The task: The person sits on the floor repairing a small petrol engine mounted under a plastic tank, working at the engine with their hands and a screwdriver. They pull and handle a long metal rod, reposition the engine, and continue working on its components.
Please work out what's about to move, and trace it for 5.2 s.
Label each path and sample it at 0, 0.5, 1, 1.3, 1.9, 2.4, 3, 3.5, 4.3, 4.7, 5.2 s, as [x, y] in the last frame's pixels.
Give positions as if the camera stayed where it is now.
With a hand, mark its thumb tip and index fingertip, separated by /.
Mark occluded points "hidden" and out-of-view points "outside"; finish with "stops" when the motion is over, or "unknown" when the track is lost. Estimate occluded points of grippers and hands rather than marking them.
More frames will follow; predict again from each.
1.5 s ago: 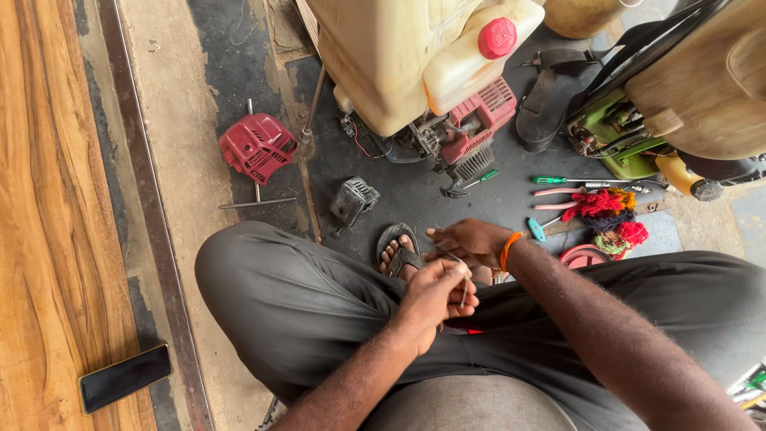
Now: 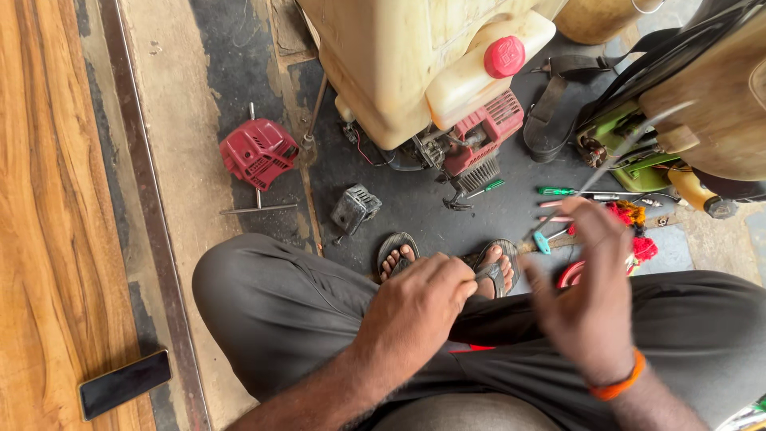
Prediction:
old black throttle cable: [598, 174] [570, 187] [549, 197] [538, 203] [552, 200] [564, 150] [606, 168] [607, 167] [640, 174] [597, 185] [568, 195]
left hand: [471, 286]/[461, 282] [444, 364]/[437, 347] [399, 253]/[397, 265] [436, 233]/[429, 226] [500, 208]/[499, 204] [475, 229]/[484, 229] [465, 222]/[469, 237] [465, 215]/[459, 243] [466, 233]/[475, 242] [478, 234]/[483, 242] [499, 249]/[498, 254]
right hand: [524, 264]/[568, 212] [499, 359]/[500, 359] [593, 271]/[581, 250] [554, 181]/[548, 176] [603, 163]/[588, 164] [631, 156]/[607, 150] [591, 163]/[563, 170] [606, 155]/[577, 157] [659, 157]/[623, 140] [611, 174]/[570, 159] [574, 186]/[534, 173]

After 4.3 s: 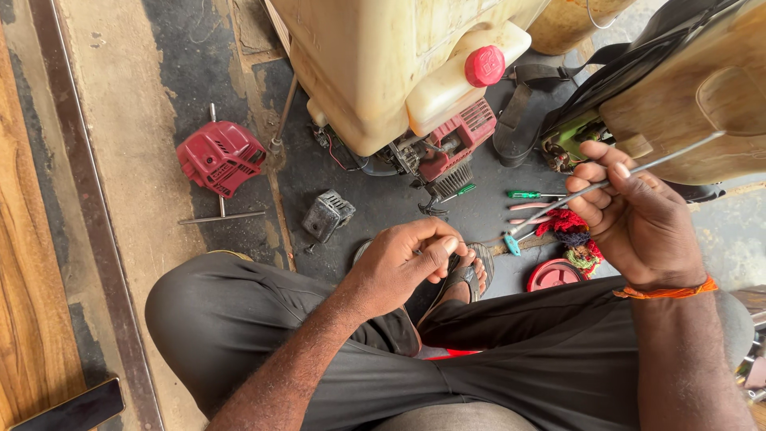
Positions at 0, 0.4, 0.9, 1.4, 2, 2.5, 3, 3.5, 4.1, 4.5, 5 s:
old black throttle cable: [608, 182] [572, 194] [550, 203] [543, 211] [529, 204] [542, 196] [475, 255] [391, 184] [158, 147] [179, 149] [179, 149]
left hand: [450, 242]/[457, 250] [461, 244]/[465, 250] [483, 258]/[480, 262] [493, 280]/[486, 272] [486, 270]/[482, 279] [445, 233]/[455, 206] [490, 272]/[491, 229] [404, 190]/[400, 195] [128, 155]/[98, 177] [242, 255]/[206, 237] [271, 277]/[247, 244]
right hand: [624, 167]/[590, 150] [583, 183]/[543, 167] [549, 194]/[510, 181] [546, 196]/[508, 181] [532, 198]/[501, 188] [547, 183]/[520, 176] [505, 209]/[481, 210] [465, 224]/[437, 247] [501, 194]/[474, 203] [511, 170]/[518, 167] [527, 186]/[547, 176]

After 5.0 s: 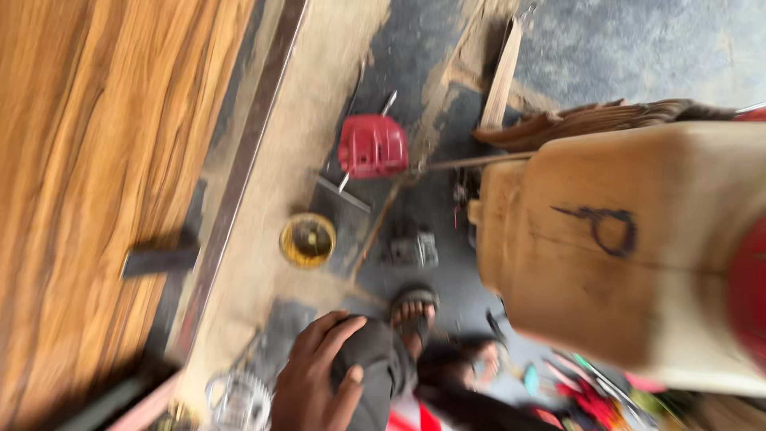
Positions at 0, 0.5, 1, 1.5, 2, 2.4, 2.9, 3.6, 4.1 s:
left hand: [359, 367]/[357, 318] outside unknown
right hand: [587, 381]/[611, 381] outside outside outside unknown

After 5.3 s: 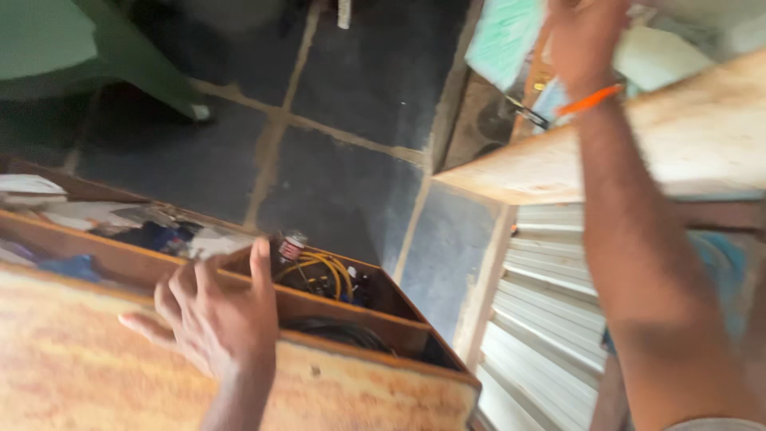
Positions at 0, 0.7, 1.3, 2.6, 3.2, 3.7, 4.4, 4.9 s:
left hand: [265, 244]/[222, 262] outside outside outside outside outside outside outside

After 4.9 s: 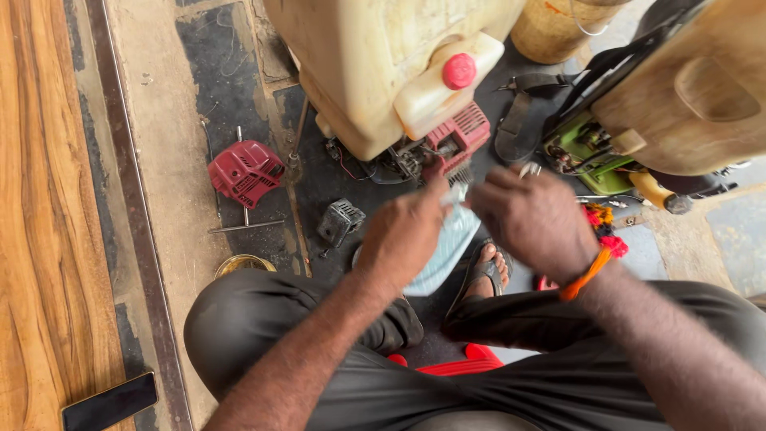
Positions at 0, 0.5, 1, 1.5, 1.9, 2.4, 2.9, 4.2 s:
green and white plastic packet: [440, 245] [454, 302] [444, 247] [374, 222] [311, 211] [389, 235] [327, 208] [201, 132]
new black throttle cable: hidden hidden hidden hidden hidden [412, 290] [456, 212] [492, 201]
small green screwdriver: [464, 204] [526, 163] [502, 187] [478, 211] stops
left hand: [449, 210]/[440, 195] [467, 253]/[462, 224] [442, 201]/[427, 212] [349, 174]/[347, 199] [265, 165]/[286, 187] [355, 187]/[374, 203] [276, 167]/[289, 175] [408, 229]/[399, 210]
right hand: [474, 206]/[484, 202] [523, 159]/[528, 167] [493, 173]/[483, 180] [424, 269]/[421, 254] [425, 300]/[417, 278] [405, 286]/[407, 274] [459, 223]/[448, 230] [507, 198]/[498, 201]

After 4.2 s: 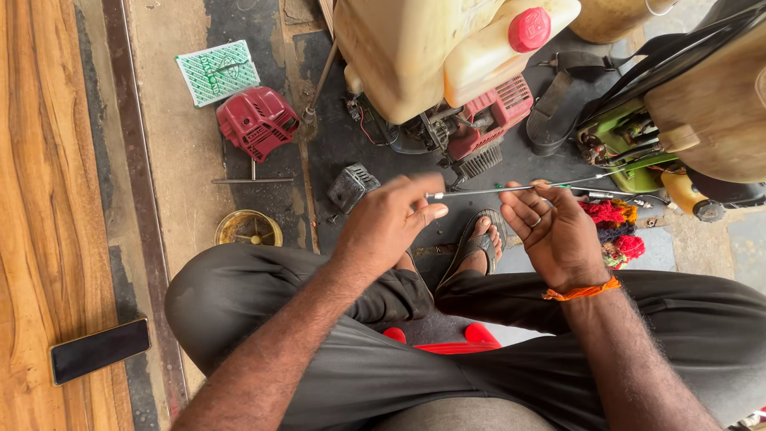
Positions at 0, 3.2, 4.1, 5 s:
cream tank sprayer with red caps and petrol engine: [437, 66] hidden [505, 37] [505, 37]
new black throttle cable: [533, 187] [494, 251] [488, 243] [494, 239]
right hand: [545, 186]/[534, 188] [447, 189]/[438, 188] [445, 176]/[438, 179] [448, 181]/[443, 183]

